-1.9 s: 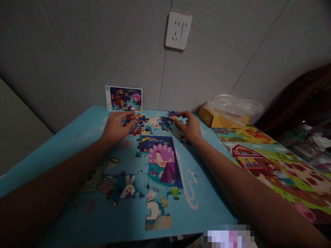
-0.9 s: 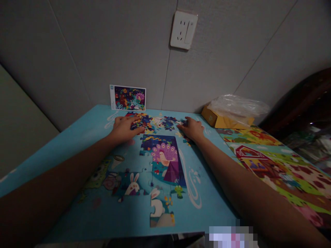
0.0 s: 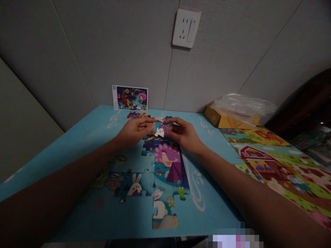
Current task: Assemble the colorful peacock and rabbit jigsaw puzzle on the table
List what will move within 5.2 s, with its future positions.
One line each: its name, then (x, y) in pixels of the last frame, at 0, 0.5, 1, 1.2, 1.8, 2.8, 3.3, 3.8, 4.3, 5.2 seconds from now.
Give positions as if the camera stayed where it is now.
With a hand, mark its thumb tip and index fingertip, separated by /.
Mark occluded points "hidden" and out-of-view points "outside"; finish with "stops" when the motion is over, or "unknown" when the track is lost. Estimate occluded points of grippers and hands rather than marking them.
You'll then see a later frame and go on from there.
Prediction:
white rabbit face puzzle piece: (160, 130) (159, 133) (158, 134) (157, 135) (152, 157) (142, 210) (142, 214) (142, 214) (141, 215) (140, 219)
left hand: (155, 128)/(156, 123) (159, 142)/(155, 134) (157, 134)/(148, 138) (156, 135)/(148, 138) (153, 156)/(144, 157) (143, 180)/(147, 180) (144, 180)/(146, 180) (144, 179)/(146, 180) (145, 177)/(144, 180) (154, 162)/(148, 166)
right hand: (164, 133)/(165, 124) (164, 128)/(165, 121) (160, 131)/(163, 134) (161, 130)/(164, 137) (152, 156)/(158, 157) (150, 201)/(159, 201) (150, 204)/(164, 194) (150, 204)/(163, 194) (151, 205)/(151, 209) (142, 217)/(134, 202)

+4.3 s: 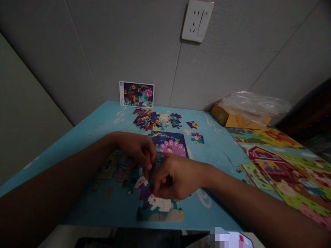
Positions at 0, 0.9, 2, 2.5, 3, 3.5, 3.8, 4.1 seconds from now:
white rabbit face puzzle piece: (148, 207) (147, 210) (155, 202) stops
left hand: (152, 171)/(151, 174) (160, 157)/(154, 161) (160, 156)/(153, 157) (159, 157)/(153, 158) (160, 157)/(154, 159) stops
right hand: (157, 198)/(157, 202) (148, 209)/(141, 195) (163, 175)/(149, 180) (164, 177)/(149, 182) (163, 186)/(145, 193) (181, 138)/(178, 132) (191, 138)/(193, 131) (190, 137)/(195, 133)

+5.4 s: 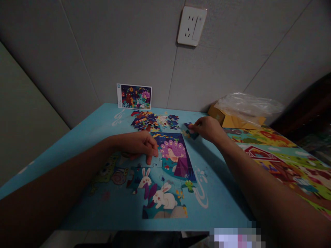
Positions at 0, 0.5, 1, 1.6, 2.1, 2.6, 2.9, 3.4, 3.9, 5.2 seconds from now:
teal puzzle piece with pink flower: (192, 131) (163, 133) (161, 127) (159, 127) (161, 127) (160, 130) (160, 132) (147, 167) (133, 203) (128, 204)
left hand: (160, 157)/(155, 160) (160, 135)/(152, 138) (157, 131)/(150, 137) (156, 131)/(148, 136) (155, 130)/(149, 137) (158, 133)/(149, 140) (158, 129)/(149, 137) (155, 151)/(145, 158) (157, 160)/(149, 164) (156, 159)/(149, 163)
right hand: (189, 127)/(194, 130) (167, 133)/(169, 138) (169, 134)/(172, 137) (167, 135)/(162, 131) (168, 133)/(166, 137) (166, 130)/(165, 131) (164, 135)/(161, 127) (151, 163)/(155, 164) (140, 192)/(142, 195) (135, 191)/(142, 194)

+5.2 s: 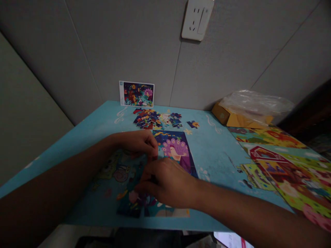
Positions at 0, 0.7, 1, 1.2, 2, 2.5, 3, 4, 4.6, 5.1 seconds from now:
left hand: (158, 158)/(152, 162) (158, 158)/(153, 162) (158, 158)/(155, 162) (158, 158)/(155, 162) (160, 147)/(154, 152) (155, 136)/(155, 137) (155, 136)/(154, 137) (149, 126)/(150, 118) (147, 127)/(148, 115) (147, 125)/(146, 115)
right hand: (136, 189)/(143, 191) (138, 201)/(133, 188) (139, 210)/(130, 198) (138, 210)/(133, 205) (169, 155)/(157, 158) (173, 147)/(167, 147) (172, 146)/(166, 146) (171, 145)/(166, 146) (171, 145)/(166, 145) (180, 132)/(176, 130)

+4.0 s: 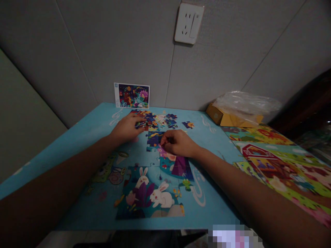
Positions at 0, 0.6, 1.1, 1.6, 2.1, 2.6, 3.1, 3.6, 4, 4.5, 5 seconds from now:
navy puzzle piece with orange flower: (188, 125) (188, 125) (188, 124) (187, 124) (160, 132) (182, 124) hidden hidden hidden hidden hidden
dark blue and teal puzzle piece: hidden hidden hidden hidden hidden hidden (172, 126) (172, 126) (169, 126) (162, 128) (185, 125)
left hand: (144, 127)/(145, 119) (143, 129)/(144, 116) (143, 127)/(142, 116) (145, 126)/(143, 115) (160, 142)/(161, 123) (157, 138)/(161, 125) (156, 135)/(161, 128) (155, 135)/(159, 128) (156, 134)/(157, 119) (157, 132)/(159, 123) (156, 132)/(159, 127)
right hand: (167, 146)/(162, 146) (167, 146)/(162, 146) (176, 132)/(171, 131) (187, 125)/(191, 120) (164, 125)/(165, 121) (186, 121)/(184, 120) (168, 127)/(167, 122) (172, 129)/(171, 124) (168, 131)/(166, 120) (167, 126)/(163, 122) (185, 124)/(184, 120)

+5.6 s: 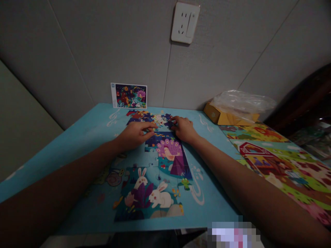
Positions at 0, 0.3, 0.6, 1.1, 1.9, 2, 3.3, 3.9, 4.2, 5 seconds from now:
dark purple puzzle piece: (171, 124) (166, 123) (160, 129) (183, 125) hidden hidden hidden hidden hidden hidden
left hand: (154, 133)/(157, 129) (154, 133)/(157, 121) (155, 132)/(158, 123) (154, 132)/(157, 126) (152, 130)/(156, 125) (153, 130)/(155, 123) (150, 126)/(151, 118) (150, 127)/(151, 121) (146, 128)/(148, 125) (146, 129)/(148, 126)
right hand: (174, 128)/(171, 120) (171, 126)/(166, 119) (164, 127)/(159, 126) (188, 125)/(184, 122) (166, 122)/(166, 115) (166, 121)/(164, 114) (165, 120)/(168, 120) (169, 121)/(163, 114) (166, 119)/(167, 118) (155, 127)/(163, 124)

